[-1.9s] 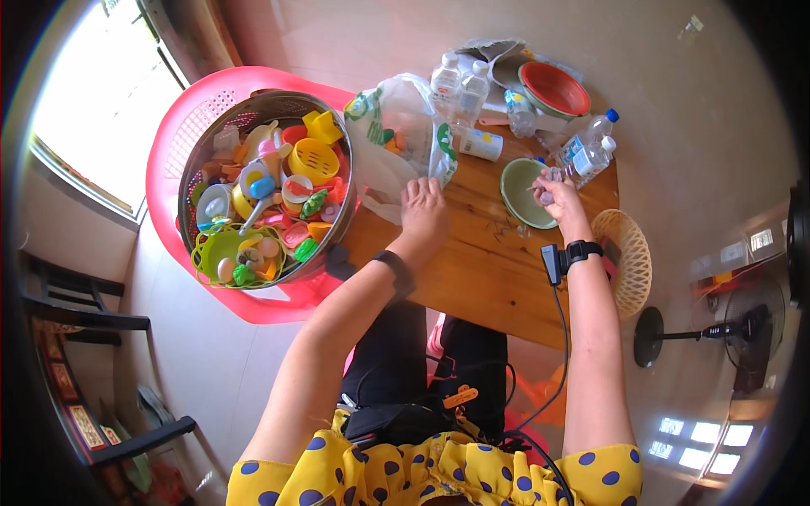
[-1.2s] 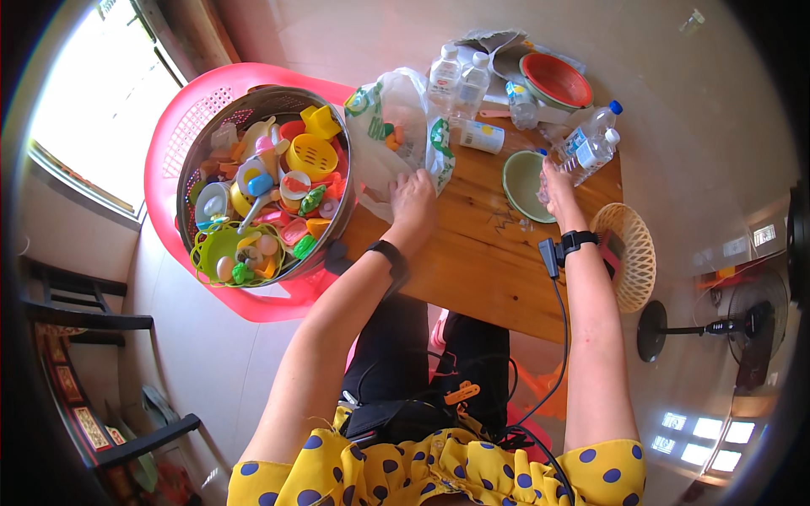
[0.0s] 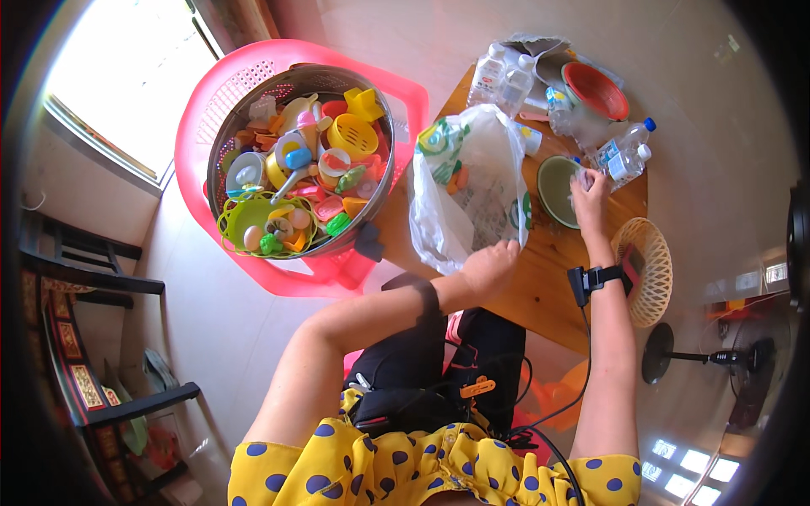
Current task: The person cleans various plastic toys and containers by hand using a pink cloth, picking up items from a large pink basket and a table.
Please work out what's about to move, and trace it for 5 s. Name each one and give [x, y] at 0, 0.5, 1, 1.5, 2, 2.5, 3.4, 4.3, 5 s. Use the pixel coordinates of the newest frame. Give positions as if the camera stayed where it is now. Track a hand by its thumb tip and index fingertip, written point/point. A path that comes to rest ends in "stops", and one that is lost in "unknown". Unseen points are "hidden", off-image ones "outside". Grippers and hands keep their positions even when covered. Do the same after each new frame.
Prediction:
white plastic bag with green print: [468, 190] [479, 228] [474, 227] [471, 241] [441, 212] stops
pink cloth: [582, 181] [503, 248] [497, 255] [504, 254] [468, 250] [478, 221] [436, 251] [475, 236] [463, 222]
dark green toy cucumber: [483, 207] [483, 207] [483, 207] [483, 212] [491, 227] [458, 262] [447, 231] [455, 259] [455, 259]
small orange toy food: [461, 180] [461, 180] [461, 180] [461, 180] [461, 180] [461, 180] hidden hidden [456, 230]
left hand: [501, 263]/[504, 253] [479, 281]/[479, 274] [482, 216]/[469, 201] [481, 217]/[478, 219] [479, 260]/[490, 245] [456, 248]/[466, 247] [434, 220]/[452, 227] [454, 227]/[460, 214] [464, 220]/[467, 215]
right hand: [572, 177]/[586, 170] [499, 228]/[495, 222] [493, 239]/[487, 228] [500, 241]/[492, 232] [462, 264]/[466, 237] [472, 217]/[480, 215] [444, 261]/[440, 248] [476, 236]/[480, 233] [472, 235]/[474, 224]

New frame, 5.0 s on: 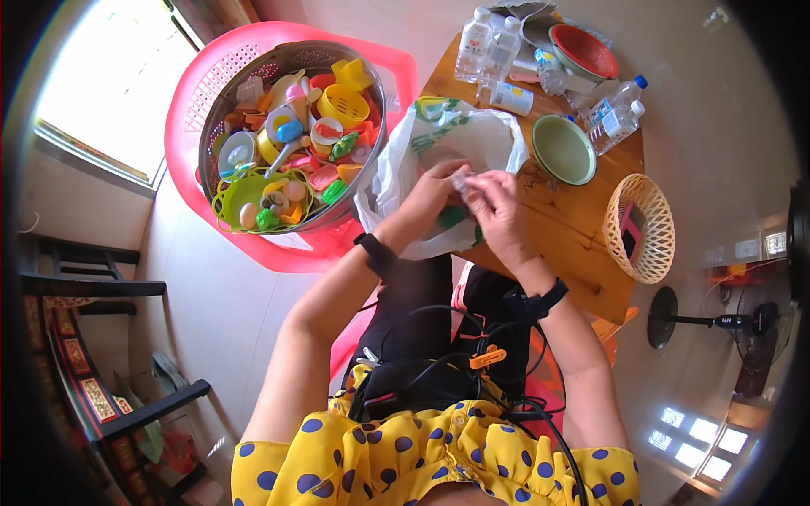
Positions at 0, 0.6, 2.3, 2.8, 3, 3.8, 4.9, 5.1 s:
pink cloth: [462, 182] [473, 179] [477, 187] [449, 191] [478, 175] [481, 196] [471, 186] [486, 193]
small orange toy food: [456, 192] [465, 199] [472, 208] [471, 206] [470, 205] [463, 215] stops
small round pink toy: hidden hidden [421, 180] [421, 180] [421, 180] hidden [465, 198] [467, 196]
left hand: [463, 181]/[466, 177] [462, 181]/[474, 185] [464, 185]/[480, 191] [458, 188]/[470, 185] [469, 188]/[480, 190] [442, 195]/[435, 180] [459, 188]/[478, 184] [459, 190]/[475, 184]
right hand: [472, 195]/[474, 184] [475, 181]/[481, 173] [481, 177]/[486, 178] [456, 197]/[454, 184] [474, 173]/[482, 170] [477, 190]/[484, 186] [473, 185]/[477, 181] [485, 179]/[487, 181]

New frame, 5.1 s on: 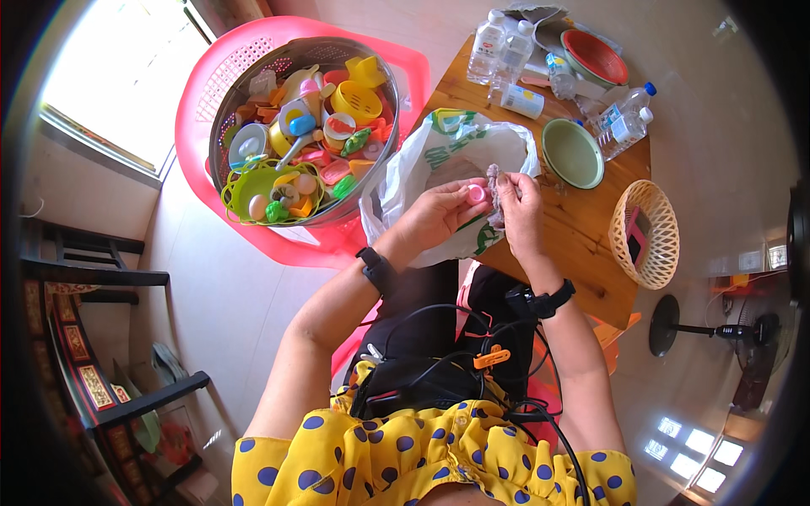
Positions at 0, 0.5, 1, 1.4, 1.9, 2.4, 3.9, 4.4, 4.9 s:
pink cloth: [495, 192] [492, 184] [471, 187] [475, 172] [492, 192] [508, 212] [496, 218] [498, 212] [491, 205]
round white and red toy: [339, 126] [339, 126] [339, 126] [339, 126] hidden hidden [490, 225] [488, 222] [482, 208]
left hand: [468, 188]/[484, 183] [467, 186]/[480, 186] [468, 186]/[486, 192] [439, 156]/[435, 142] [355, 128]/[342, 116] [342, 118]/[331, 101] [480, 199]/[502, 205] [481, 202]/[496, 202] [495, 205]/[519, 223]
right hand: [494, 179]/[495, 181] [494, 180]/[498, 176] [472, 189]/[475, 181] [475, 172]/[478, 156] [498, 215]/[496, 202] [509, 218]/[509, 209] [494, 220]/[495, 214] [504, 219]/[502, 214] [494, 210]/[499, 201]

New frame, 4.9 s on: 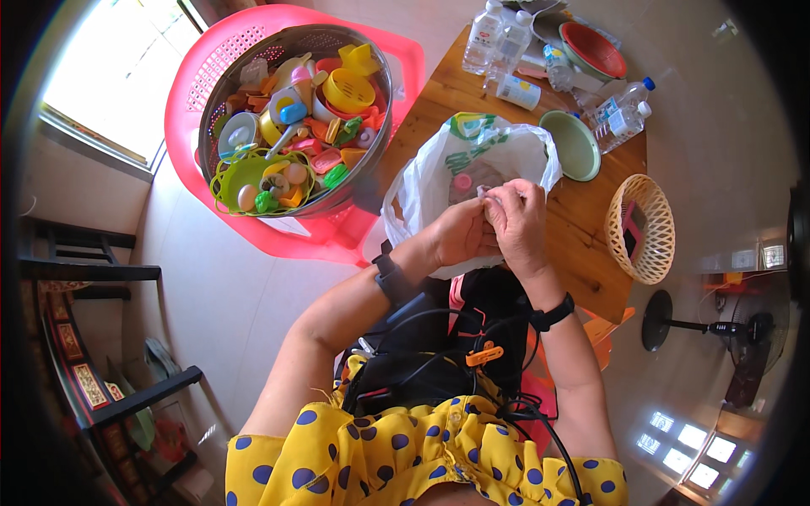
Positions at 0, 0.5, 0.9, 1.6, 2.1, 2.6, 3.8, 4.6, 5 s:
pink cloth: [485, 196] [483, 195] [496, 181] [492, 194] [472, 201] [490, 196] [512, 184] [468, 230] [484, 199]
round white and red toy: [474, 200] [468, 186] [463, 174] [460, 194] stops
yellow and brown toy burger: [333, 130] [333, 130] [333, 130] [417, 158] [478, 183] [483, 213] hidden [464, 203] [471, 214]
left hand: [488, 197]/[513, 214] [484, 188]/[503, 194] [459, 173]/[458, 172] [337, 133]/[325, 115] [456, 173]/[479, 178] [466, 182]/[490, 195] [495, 215]/[514, 214] [457, 178]/[475, 182] [458, 178]/[487, 194]
right hand: [487, 201]/[492, 192] [485, 203]/[485, 196] [495, 180]/[498, 176] [493, 194]/[496, 188] [468, 218]/[466, 205] [488, 202]/[494, 192] [513, 181]/[518, 180] [471, 236]/[467, 225] [490, 202]/[492, 198]

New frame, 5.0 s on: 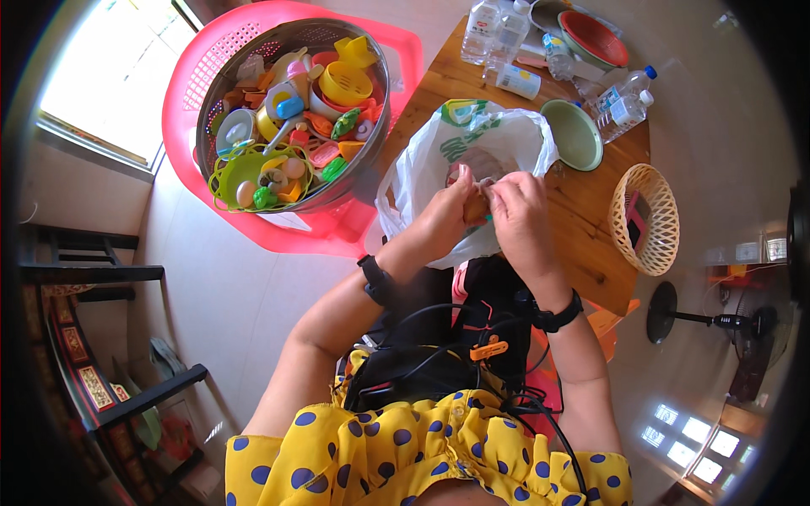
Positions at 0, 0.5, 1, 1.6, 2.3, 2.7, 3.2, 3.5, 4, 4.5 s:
pink cloth: [489, 190] [479, 211] [481, 185] [495, 194] [476, 188] [446, 178] [475, 177] [494, 183] [513, 187] [475, 180]
yellow and brown toy burger: [476, 205] [474, 189] [478, 182] [455, 185] [455, 185] [455, 185] [455, 185] [455, 185] hidden hidden
green striped toy vegetable: [346, 123] [346, 123] [346, 123] [344, 114] [342, 105] [388, 137] [446, 182] [479, 209] [483, 202] hidden
left hand: [462, 168]/[491, 185] [447, 149]/[484, 175] [463, 154]/[494, 173] [367, 116]/[359, 90] [337, 109]/[324, 94] [436, 161]/[458, 165] [458, 163]/[490, 171] [476, 178]/[499, 179] stops
right hand: [495, 192]/[497, 188] [481, 226]/[472, 212] [476, 191]/[477, 181] [489, 192]/[493, 187] [478, 185]/[483, 181] [454, 197]/[460, 172] [475, 182]/[481, 177] [498, 168]/[504, 171] [534, 157]/[519, 158] [462, 194]/[465, 181]

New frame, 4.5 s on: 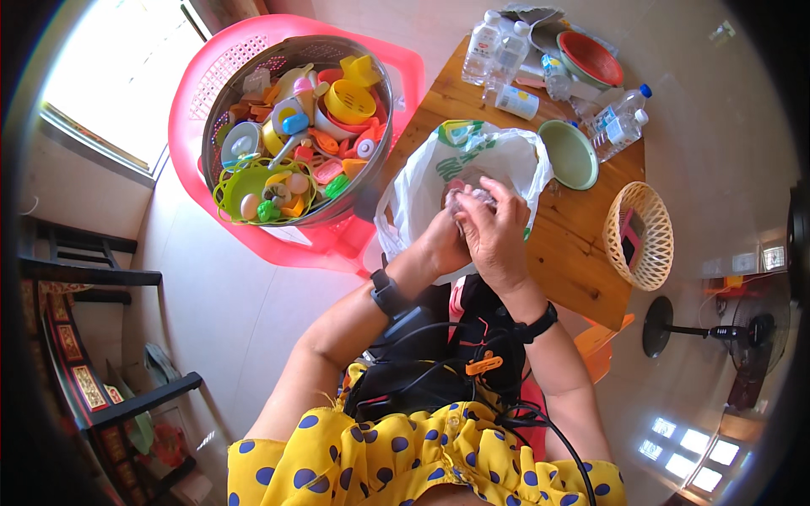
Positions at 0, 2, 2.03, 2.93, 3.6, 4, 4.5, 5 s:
pink cloth: [471, 200] [472, 225] [473, 225] [475, 210] [519, 205] [500, 208] [480, 216] [473, 214]
yellow toy steamer basket: [349, 102] [359, 88] [366, 88] hidden [478, 204] [484, 209] [482, 199] [479, 205]
left hand: [474, 192]/[495, 197] [369, 110]/[375, 96] [380, 113]/[384, 98] [481, 219]/[489, 210] [446, 191]/[466, 188] [458, 196]/[480, 196] [445, 186]/[467, 186] [444, 188]/[464, 185]
right hand: [458, 213]/[461, 200] [482, 225]/[477, 211] [483, 224]/[477, 211] [480, 225]/[480, 206] [527, 200]/[514, 197] [508, 202]/[512, 189] [486, 229]/[479, 215] [467, 246]/[476, 204]

